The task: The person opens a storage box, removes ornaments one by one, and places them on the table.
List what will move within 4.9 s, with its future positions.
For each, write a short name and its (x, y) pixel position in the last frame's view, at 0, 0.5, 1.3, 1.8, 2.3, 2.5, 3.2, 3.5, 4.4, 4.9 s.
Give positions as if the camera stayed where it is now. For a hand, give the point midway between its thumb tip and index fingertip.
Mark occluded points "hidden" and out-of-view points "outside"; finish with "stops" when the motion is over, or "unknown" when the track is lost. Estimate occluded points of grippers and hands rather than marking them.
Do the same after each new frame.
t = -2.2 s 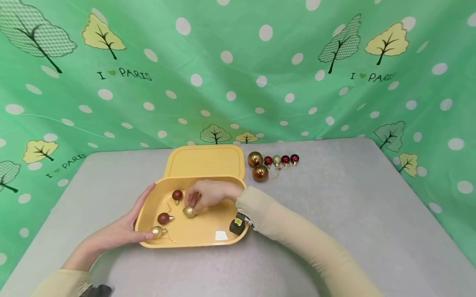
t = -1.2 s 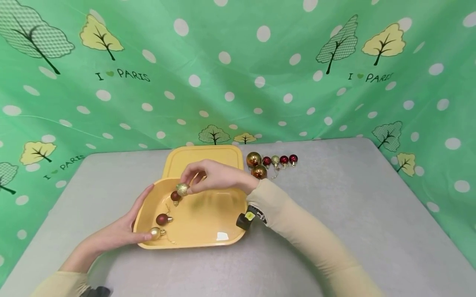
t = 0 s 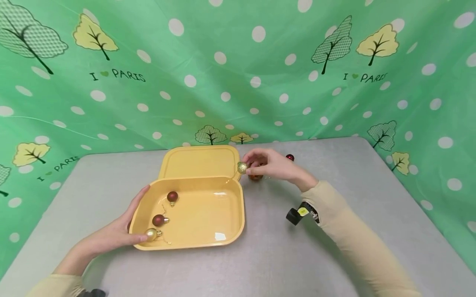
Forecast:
small glittery gold ornament: (242, 167) (264, 163) (276, 165) (269, 174) (265, 174) stops
right hand: (242, 169) (265, 163) (278, 168) (268, 173) (264, 174) (263, 175) (258, 174) (247, 179) (210, 188) (175, 187)

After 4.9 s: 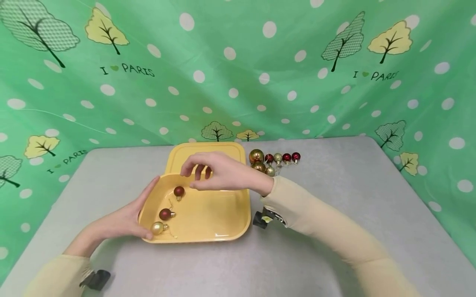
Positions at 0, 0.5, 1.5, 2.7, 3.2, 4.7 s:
small matte gold ornament: (158, 228) (158, 228) (158, 228) (164, 222) (165, 210) (222, 180)
right hand: (184, 182) (169, 182) (159, 224) (158, 225) (159, 213) (218, 182)

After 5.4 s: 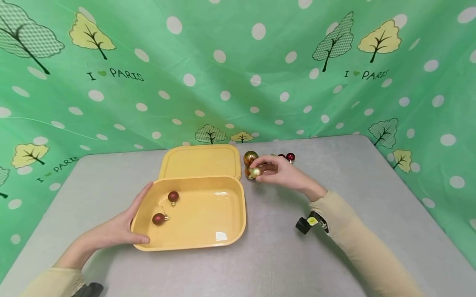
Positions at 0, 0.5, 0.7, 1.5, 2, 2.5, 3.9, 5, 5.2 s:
small matte gold ornament: (255, 172) (276, 166) (280, 162) (276, 169) stops
right hand: (251, 175) (273, 165) (279, 162) (275, 170) (271, 173) (274, 171) (220, 181) (167, 203) (159, 205)

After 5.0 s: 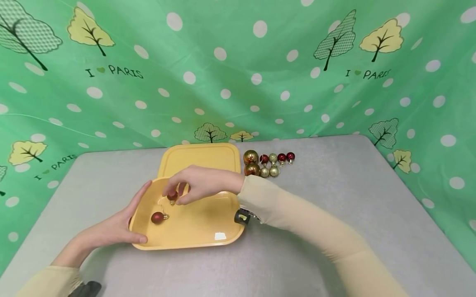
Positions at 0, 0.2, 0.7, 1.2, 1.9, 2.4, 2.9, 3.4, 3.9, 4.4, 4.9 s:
small matte red ornament: (157, 218) (157, 218) (157, 218) (157, 217) (159, 230) (154, 223) (155, 211) (170, 198) (200, 187) (232, 178) (258, 176)
right hand: (166, 202) (158, 204) (154, 212) (150, 220) (151, 227) (148, 226) (150, 215) (166, 201) (197, 189) (229, 180) (252, 177)

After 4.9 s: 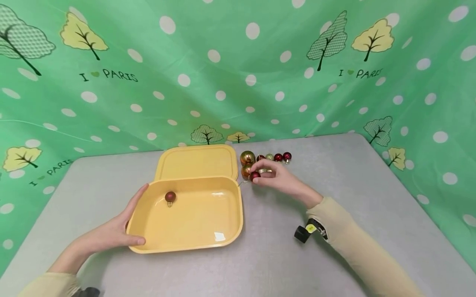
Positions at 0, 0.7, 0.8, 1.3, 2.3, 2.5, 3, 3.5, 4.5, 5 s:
small matte red ornament: (254, 177) (278, 170) (282, 167) (281, 168) stops
right hand: (249, 177) (274, 171) (278, 168) (279, 168) (280, 166) (272, 165) (242, 170) (209, 184) (162, 197) (156, 202)

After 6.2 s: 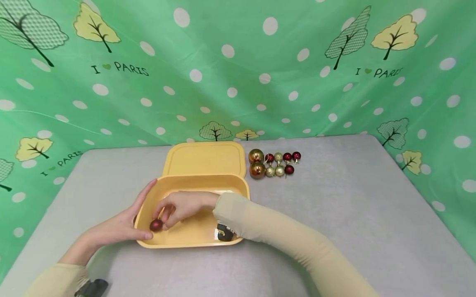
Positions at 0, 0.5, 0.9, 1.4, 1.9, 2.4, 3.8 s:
small matte red ornament: (156, 225) (158, 238) (160, 232) (165, 207) (187, 193) (218, 178) (303, 168)
right hand: (156, 227) (153, 243) (154, 238) (159, 212) (181, 196) (213, 179) (299, 168)

